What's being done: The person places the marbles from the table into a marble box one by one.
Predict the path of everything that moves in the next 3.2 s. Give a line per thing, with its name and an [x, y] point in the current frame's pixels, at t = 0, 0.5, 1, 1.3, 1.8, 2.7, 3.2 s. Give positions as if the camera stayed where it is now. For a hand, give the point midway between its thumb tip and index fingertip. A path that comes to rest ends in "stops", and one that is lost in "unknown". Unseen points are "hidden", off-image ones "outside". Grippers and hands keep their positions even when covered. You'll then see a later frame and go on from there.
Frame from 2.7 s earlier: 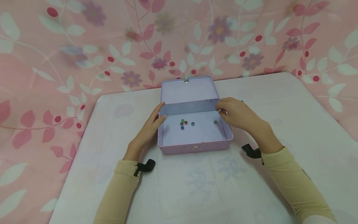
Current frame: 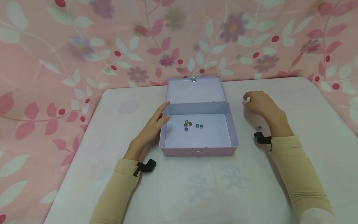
blue glass marble: hidden [245, 98] [246, 101] [244, 102] [240, 98] [233, 99] [231, 100]
right hand: [246, 101] [247, 97] [245, 104] [242, 104] [239, 99] [232, 101] [230, 102]

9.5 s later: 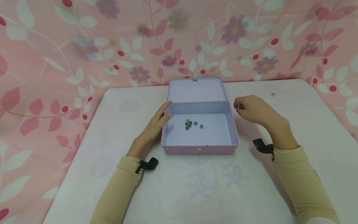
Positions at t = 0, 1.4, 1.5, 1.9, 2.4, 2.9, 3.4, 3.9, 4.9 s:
blue glass marble: [238, 107] [213, 127] [199, 123] stops
blue glass marble: hidden [251, 112] [251, 112] [251, 112] [251, 112] [251, 110] [251, 109] [244, 102] [226, 112]
right hand: [236, 109] [212, 126] [212, 125] [227, 106] [250, 102] [251, 109] [250, 110] [241, 104] [223, 114]

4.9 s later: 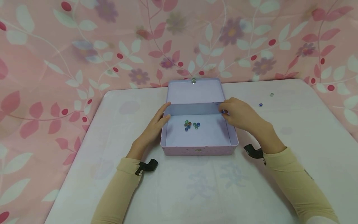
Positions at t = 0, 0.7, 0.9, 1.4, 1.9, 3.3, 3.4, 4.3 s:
blue glass marble: [223, 112] [224, 119] stops
right hand: [222, 114] [222, 116] [222, 115] [223, 112] [225, 105] [263, 104] [263, 104] [265, 107]

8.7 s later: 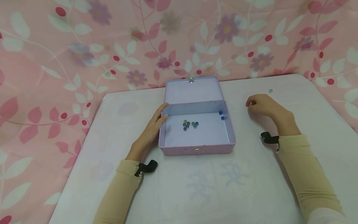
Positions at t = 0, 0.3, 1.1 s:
right hand: [250, 106] [256, 104] [276, 97]

